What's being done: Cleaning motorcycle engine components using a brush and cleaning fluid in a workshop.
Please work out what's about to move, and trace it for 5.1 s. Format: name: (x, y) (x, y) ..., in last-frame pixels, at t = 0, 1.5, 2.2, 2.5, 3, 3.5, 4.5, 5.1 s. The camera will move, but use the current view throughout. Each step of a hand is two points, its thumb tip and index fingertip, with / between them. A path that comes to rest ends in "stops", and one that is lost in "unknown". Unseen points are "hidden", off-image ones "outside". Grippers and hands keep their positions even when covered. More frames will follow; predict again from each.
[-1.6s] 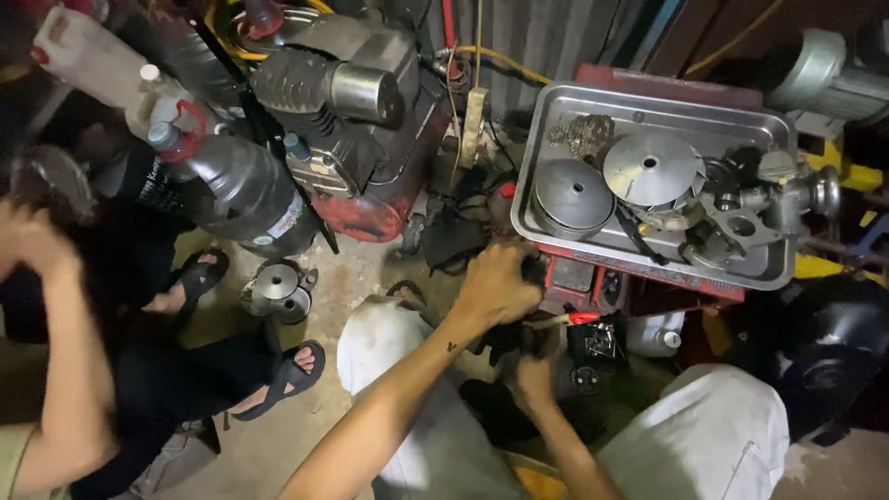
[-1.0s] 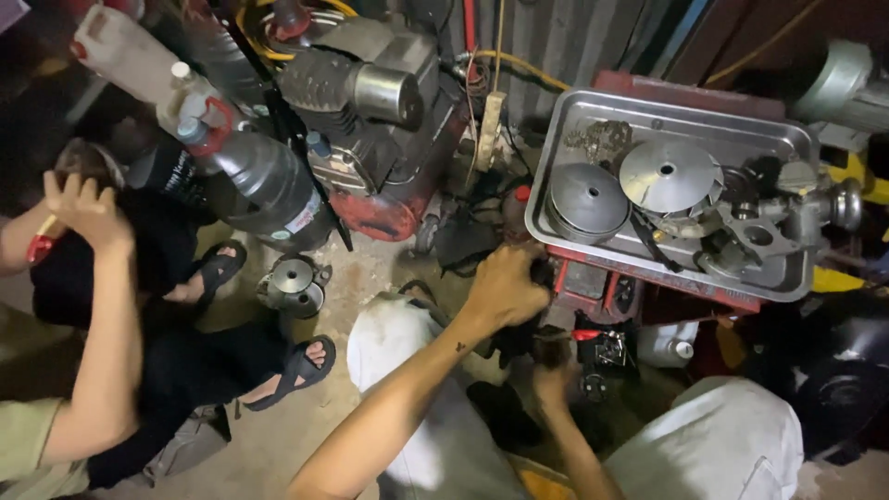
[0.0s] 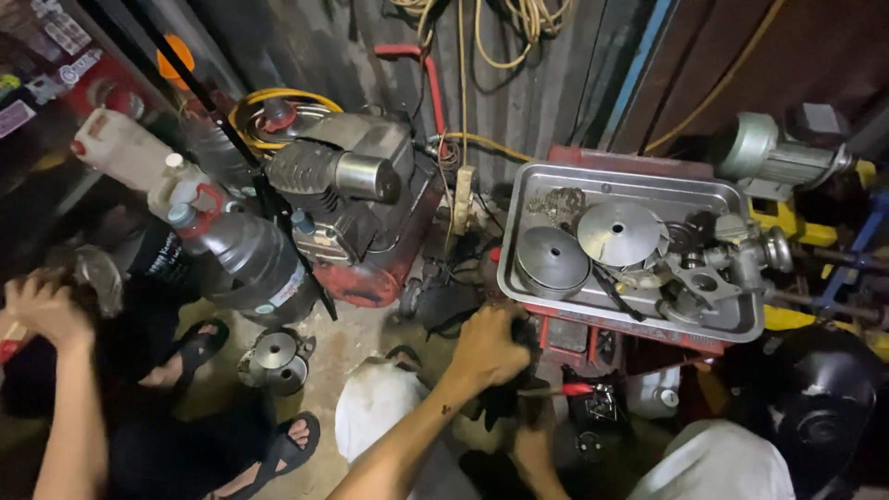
wooden paintbrush with red handle tip: (550, 392) (540, 392) (542, 395) (546, 383) (549, 381) (547, 368) (535, 382) (540, 377)
small black engine cover: (503, 378) (505, 377) (506, 370) (511, 368) (513, 350) stops
left hand: (515, 352)/(524, 321) (515, 352)/(525, 329) (511, 349)/(519, 330) (512, 352)/(515, 336) (512, 332)/(522, 306) (510, 327)/(524, 300) stops
right hand: (521, 404)/(525, 386) (505, 401)/(523, 382) (502, 406)/(536, 388) (507, 379)/(538, 365) (528, 394)/(538, 389) (520, 347)/(521, 344) (516, 357)/(517, 344) (519, 350)/(520, 339)

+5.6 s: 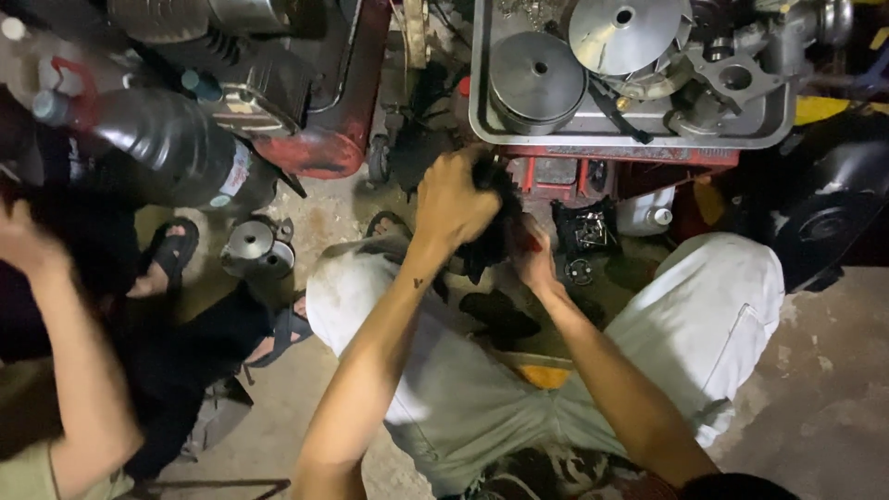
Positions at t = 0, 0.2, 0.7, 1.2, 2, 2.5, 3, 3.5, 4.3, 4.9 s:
wooden paintbrush with red handle tip: (526, 239) (536, 245) (551, 223) (518, 262) (531, 247) (532, 254) (528, 264) (520, 269) (539, 266) (532, 269)
small black engine cover: (488, 225) (489, 228) (490, 230) (484, 228) (484, 260) stops
left hand: (483, 196)/(490, 173) (484, 200)/(489, 176) (480, 199)/(488, 175) (479, 204)/(486, 171) (487, 225)/(489, 189) (485, 239)/(487, 191) (482, 238)/(491, 209) (484, 242)/(490, 205) (486, 241)/(491, 197) (493, 236)/(496, 199)
right hand: (508, 230)/(511, 217) (506, 217)/(506, 207) (522, 209)/(521, 222) (490, 253)/(478, 235) (508, 272)/(512, 254) (505, 286)/(505, 263) (505, 285)/(504, 268) (500, 290)/(498, 267) (499, 309)/(507, 279) (503, 287)/(500, 274)

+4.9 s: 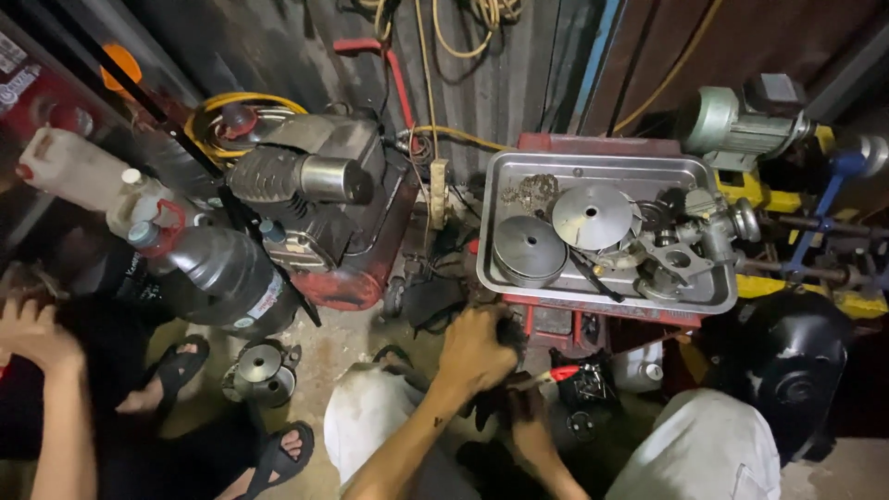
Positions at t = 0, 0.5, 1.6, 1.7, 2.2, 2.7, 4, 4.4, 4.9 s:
wooden paintbrush with red handle tip: (538, 381) (552, 381) (542, 385) (540, 382) (541, 384) (547, 385) (539, 387) (543, 386) (566, 379)
small black engine cover: (497, 372) (498, 369) (497, 368) (496, 370) (499, 365) (502, 365) (503, 362) (506, 360) (507, 354)
left hand: (505, 348)/(507, 316) (501, 349)/(506, 315) (503, 350)/(509, 323) (504, 351)/(508, 321) (502, 347)/(507, 324) (509, 351)/(512, 311) (514, 341)/(514, 319) (511, 344)/(517, 307) (512, 323)/(504, 302)
right hand: (511, 398)/(508, 384) (522, 401)/(531, 383) (512, 405)/(524, 384) (501, 416)/(510, 385) (502, 418)/(510, 385) (516, 400)/(527, 384) (533, 411)/(527, 385) (505, 418)/(515, 389) (543, 390)/(558, 408)

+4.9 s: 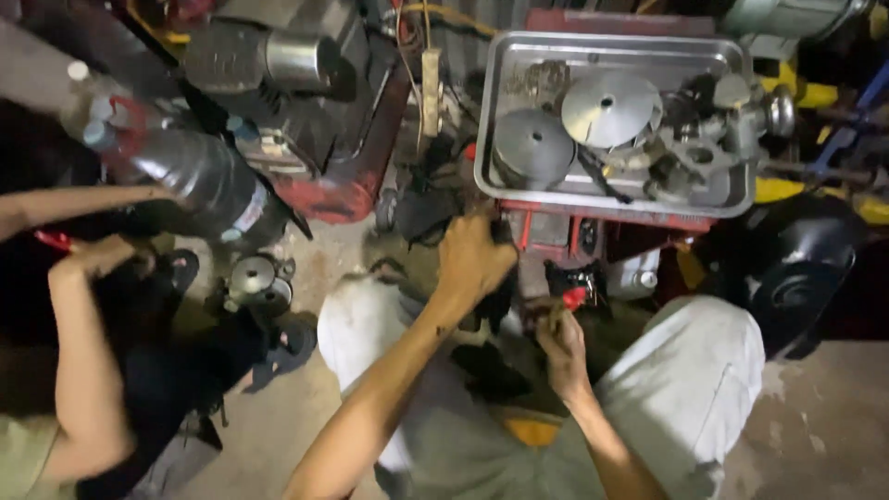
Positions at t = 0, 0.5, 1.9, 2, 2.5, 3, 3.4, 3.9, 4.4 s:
wooden paintbrush with red handle tip: (558, 307) (566, 310) (702, 289) (652, 292) (638, 294) (663, 274) (664, 269) (585, 337) (547, 346)
small black engine cover: (497, 281) (522, 295) (555, 267) (555, 268) (562, 261) (559, 262) (557, 258) (559, 250) (564, 249)
left hand: (504, 247)/(497, 225) (537, 235)/(488, 218) (576, 185)/(551, 244) (577, 190)/(548, 246) (575, 187)/(557, 240) (571, 187)/(553, 241) (557, 178)/(552, 219) (552, 168)/(555, 196) (572, 161)/(562, 218)
right hand: (533, 318)/(548, 336) (560, 305)/(558, 297) (645, 263)/(629, 252) (602, 270)/(589, 255) (601, 258)/(579, 255) (618, 269)/(601, 261) (621, 257)/(601, 255) (558, 299)/(540, 286) (529, 321)/(523, 294)

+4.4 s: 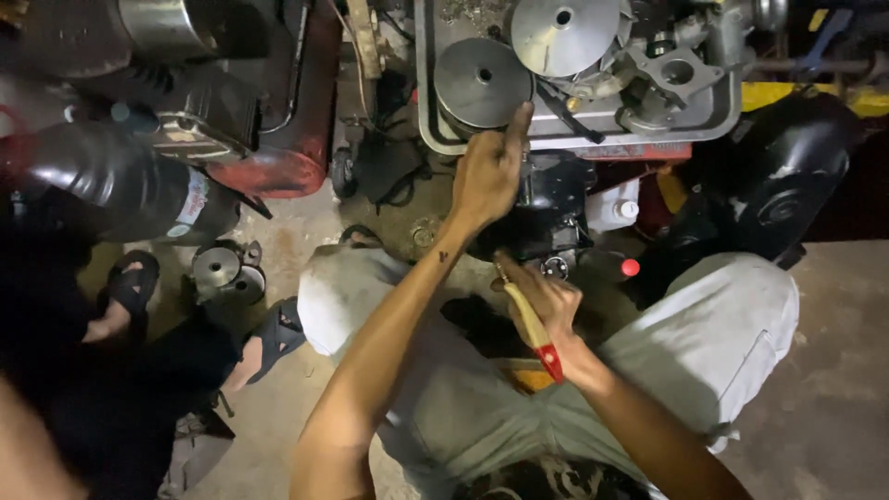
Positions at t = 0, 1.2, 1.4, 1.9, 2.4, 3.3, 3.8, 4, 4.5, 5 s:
wooden paintbrush with red handle tip: (528, 314) (581, 328) hidden hidden hidden (737, 222) (722, 182) (730, 166) (752, 159) (737, 213)
small black engine cover: (531, 208) (511, 207) (506, 212) (507, 216) stops
clear plastic bottle with red cap and green fluid: (608, 278) (599, 290) (602, 286) (609, 266) (586, 288) (708, 188) (710, 142) (711, 132) (727, 119) (712, 170)
left hand: (524, 107)/(525, 172) (488, 113)/(464, 164) (476, 139)/(487, 118) (495, 127)/(497, 178) (496, 131)/(483, 191) (503, 132)/(492, 188) (496, 122)/(497, 173) (495, 124)/(496, 175) (499, 129)/(477, 187) (496, 123)/(477, 178)
right hand: (504, 292)/(496, 262) (620, 301)/(611, 303) (620, 297)/(611, 301) (621, 263)/(618, 266) (610, 280)/(600, 280) (724, 202)/(680, 198) (650, 148)/(673, 158) (647, 136)/(676, 142) (670, 140)/(683, 125) (647, 195)/(676, 161)

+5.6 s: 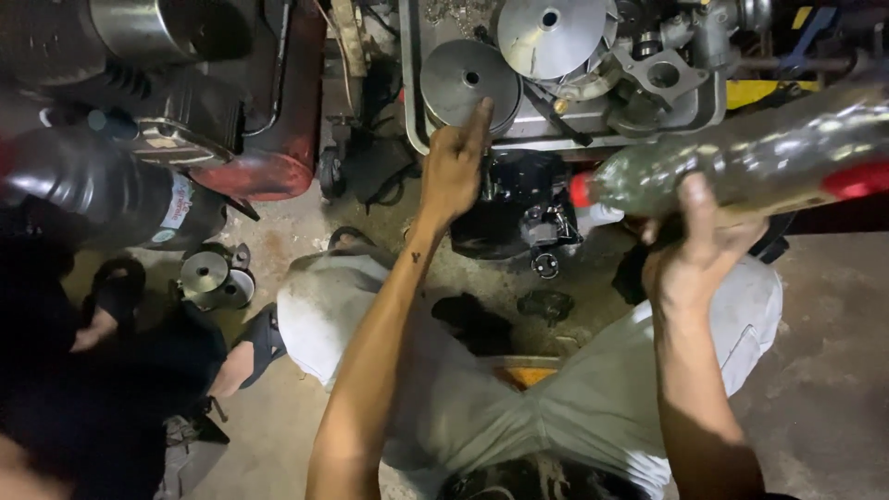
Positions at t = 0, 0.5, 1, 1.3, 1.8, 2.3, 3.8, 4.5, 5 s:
wooden paintbrush with red handle tip: (778, 206) (759, 215) (702, 198) (715, 178) (733, 157) (694, 224) (569, 324) (581, 301) (596, 274)
clear plastic bottle with red cap and green fluid: (743, 160) (724, 170) (695, 146) (695, 129) (699, 111) (696, 175) (586, 289) (585, 290) hidden
left hand: (486, 110)/(479, 166) (486, 110)/(470, 170) (490, 109)/(474, 169) (489, 113)/(477, 158) (488, 112)/(470, 165) (491, 109)/(477, 161) (481, 110)/(489, 161) (480, 112)/(486, 143) (480, 111)/(468, 161)
right hand: (694, 181)/(710, 149) (666, 197)/(711, 154) (611, 184)/(629, 157) (620, 166)/(647, 136) (637, 139)/(679, 100) (610, 206)/(641, 171) (598, 282)/(579, 277) (571, 317)/(563, 310) (606, 261)/(553, 286)

